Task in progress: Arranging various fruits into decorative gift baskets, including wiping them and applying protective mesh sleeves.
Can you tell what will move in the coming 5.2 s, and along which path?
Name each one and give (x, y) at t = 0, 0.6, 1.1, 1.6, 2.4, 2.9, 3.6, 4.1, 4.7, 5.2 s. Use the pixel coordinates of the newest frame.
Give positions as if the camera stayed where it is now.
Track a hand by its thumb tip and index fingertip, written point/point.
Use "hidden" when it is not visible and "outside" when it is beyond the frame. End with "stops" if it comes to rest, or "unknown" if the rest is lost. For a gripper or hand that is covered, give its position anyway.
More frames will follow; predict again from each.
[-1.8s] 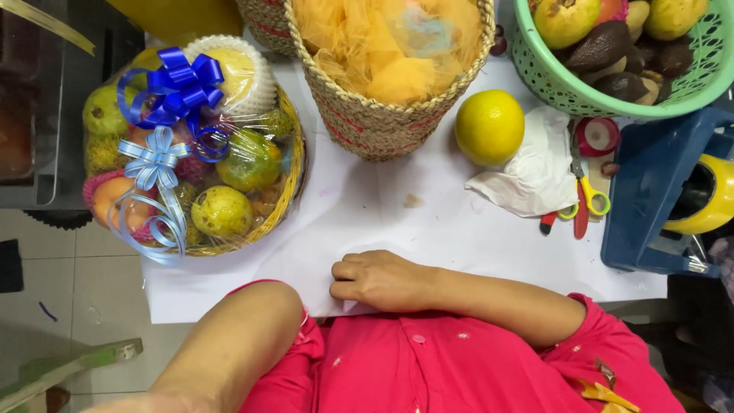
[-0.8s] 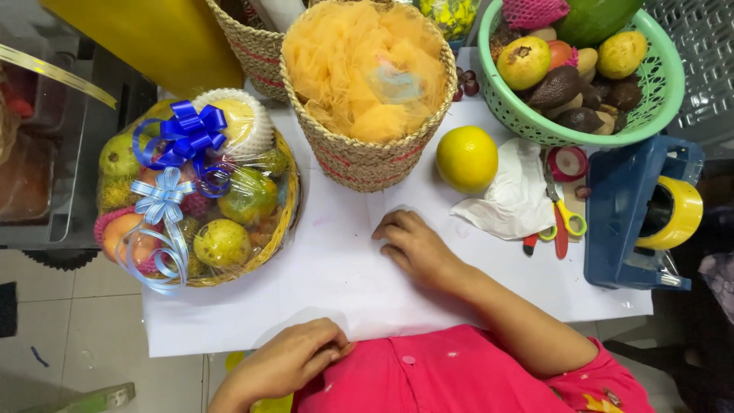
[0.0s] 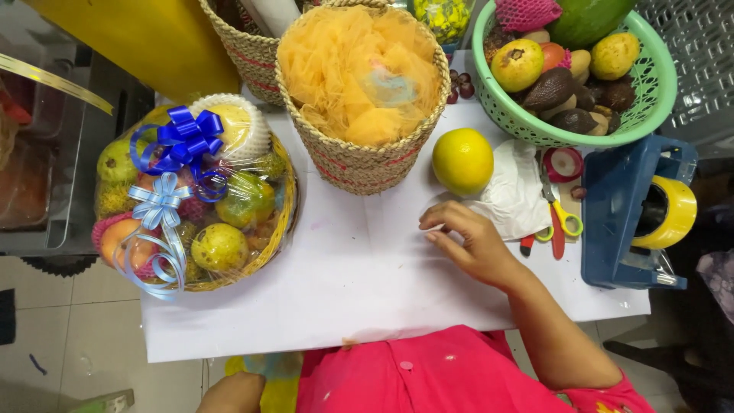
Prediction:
large yellow citrus fruit: (462, 162) (462, 162) (462, 162) (462, 162) (467, 163) (517, 42) outside (358, 1) (347, 12) outside
left hand: (287, 390)/(290, 384) (406, 263)/(411, 247) (389, 149)/(354, 93) (385, 106)/(341, 53) (390, 92)/(342, 38) (385, 98)/(372, 64) (382, 102)/(366, 93) (384, 105)/(368, 69) (381, 103)/(362, 87) (376, 102)/(362, 84)
right hand: (428, 235)/(422, 229) (474, 165)/(486, 143) (459, 192)/(490, 125) (477, 189)/(503, 135) (455, 168)/(480, 120) (554, 55)/outside (363, 12)/outside (356, 48)/outside (353, 70)/outside (363, 58)/outside

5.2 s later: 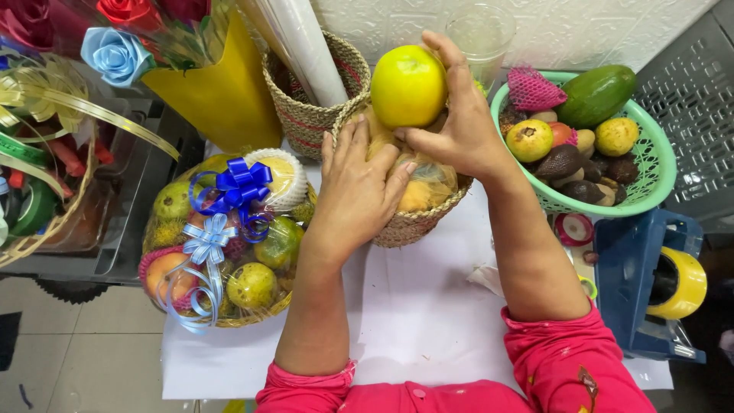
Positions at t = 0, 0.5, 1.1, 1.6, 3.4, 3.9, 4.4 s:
left hand: (410, 166)/(397, 150) (411, 167)/(396, 154) (411, 168)/(396, 146) (408, 167)/(396, 143) (245, 304)/(191, 260) unknown
right hand: (401, 130)/(429, 37) (404, 126)/(447, 32) (404, 119)/(429, 41) (394, 127)/(407, 46) (345, 365)/(315, 336) (348, 372)/(322, 350) (348, 381)/(322, 365)

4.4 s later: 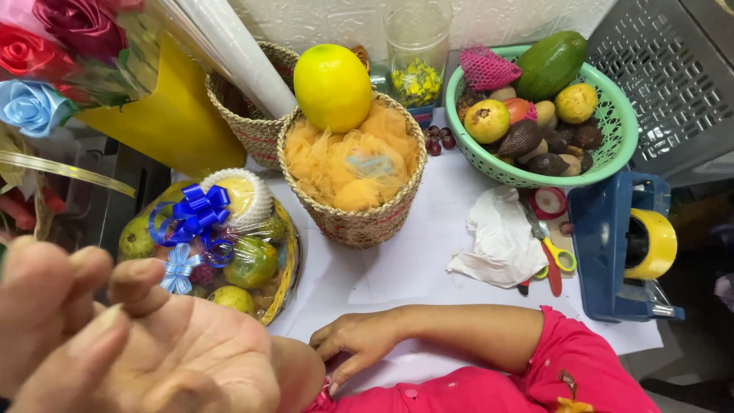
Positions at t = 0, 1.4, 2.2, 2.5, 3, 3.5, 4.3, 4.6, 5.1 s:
large yellow citrus fruit: (333, 87) (333, 87) (333, 87) (336, 84) (354, 127) (353, 133) (349, 129) (354, 126) (354, 125)
left hand: (161, 386)/(88, 336) (358, 165)/(333, 128) (357, 201)/(342, 168) (356, 202)/(346, 171) (355, 206)/(342, 180) (352, 202)/(335, 191) (355, 156)/(305, 100) (360, 155)/(309, 99) (364, 161)/(314, 100)
right hand: (335, 390)/(310, 377) (330, 377)/(318, 370) (338, 107)/(345, 31) (331, 116)/(334, 38) (354, 174)/(355, 73) (352, 180)/(356, 86) (356, 170)/(355, 81) (359, 174)/(377, 74) (366, 164)/(371, 81)

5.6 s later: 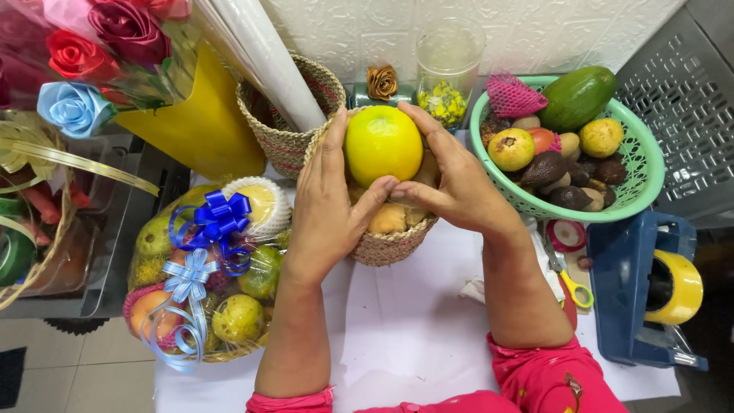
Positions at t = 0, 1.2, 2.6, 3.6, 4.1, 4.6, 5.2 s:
large yellow citrus fruit: (383, 147) (383, 152) (388, 151) (385, 153) (402, 128) (381, 96) (370, 113)
left hand: (391, 178)/(343, 112) (394, 194)/(350, 117) (402, 191)/(354, 114) (345, 174)/(328, 112) (368, 182)/(356, 135) (380, 183)/(363, 155) (378, 181)/(342, 142)
right hand: (392, 189)/(405, 108) (411, 183)/(408, 120) (409, 187)/(413, 124) (408, 184)/(426, 99) (404, 165)/(431, 87) (384, 126)/(409, 56) (375, 151)/(389, 73)

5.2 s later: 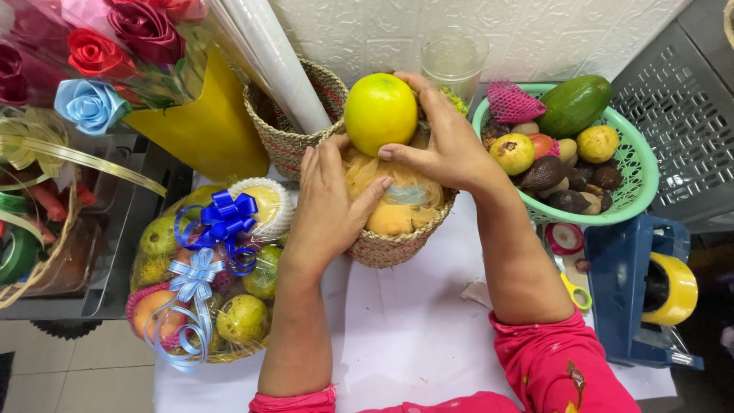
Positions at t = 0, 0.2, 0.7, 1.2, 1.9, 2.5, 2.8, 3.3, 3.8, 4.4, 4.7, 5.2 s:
yellow guava with brown spot: (512, 154) (512, 154) (512, 154) (512, 154) (512, 154) (520, 146) (607, 129) (595, 163) (594, 163) (605, 168) stops
left hand: (386, 181)/(351, 143) (388, 179)/(332, 115) (387, 179)/(344, 118) (389, 181)/(341, 117) (370, 181)/(334, 118) (373, 214)/(339, 150) (326, 235)/(287, 179) (315, 240)/(275, 189) (317, 239)/(274, 189) (322, 236)/(283, 184) (320, 232)/(285, 184) (324, 238)/(291, 185)
right hand: (383, 152)/(397, 76) (377, 157)/(387, 83) (379, 159)/(393, 81) (382, 153)/(398, 78) (528, 144)/(538, 106) (511, 168)/(519, 121) (589, 146)/(627, 103) (579, 174)/(607, 142) (589, 176)/(607, 140) (533, 150)/(554, 125) (519, 167)/(528, 137) (508, 168)/(530, 138)

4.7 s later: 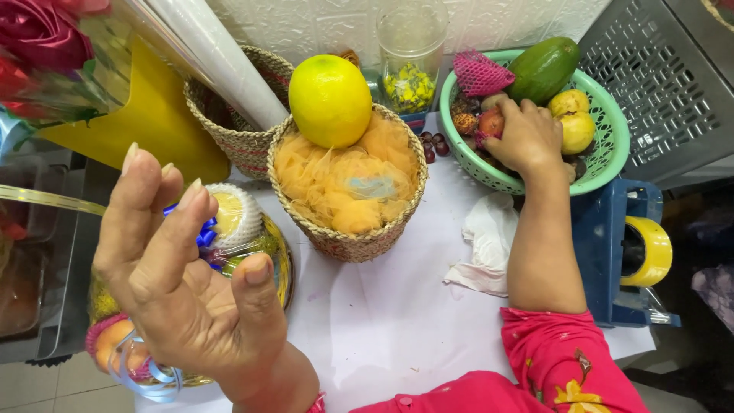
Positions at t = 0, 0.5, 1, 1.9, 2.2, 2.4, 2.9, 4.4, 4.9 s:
red apple in pink mesh sleeve: (493, 126) (492, 128) (523, 92) (485, 226) (451, 254) (444, 262) (444, 267) (437, 272) (450, 283)
crumpled white tissue: (484, 250) (484, 250) (484, 250) (484, 250) (484, 250) (484, 250) (484, 250) (449, 289) (469, 242)
left hand: (248, 261)/(204, 206) (254, 267)/(211, 206) (247, 269)/(201, 213) (477, 250)/(468, 236) (433, 224)/(425, 211) (423, 227)/(427, 213) (432, 237)/(431, 212) (436, 235)/(439, 210) (424, 230)/(444, 217)
right hand: (489, 140)/(496, 108) (479, 142)/(498, 109) (511, 109)/(549, 72) (465, 197)/(484, 127) (455, 247)/(457, 187) (440, 263)/(441, 201) (444, 267)/(440, 212) (450, 222)/(432, 219) (482, 201)/(467, 195)

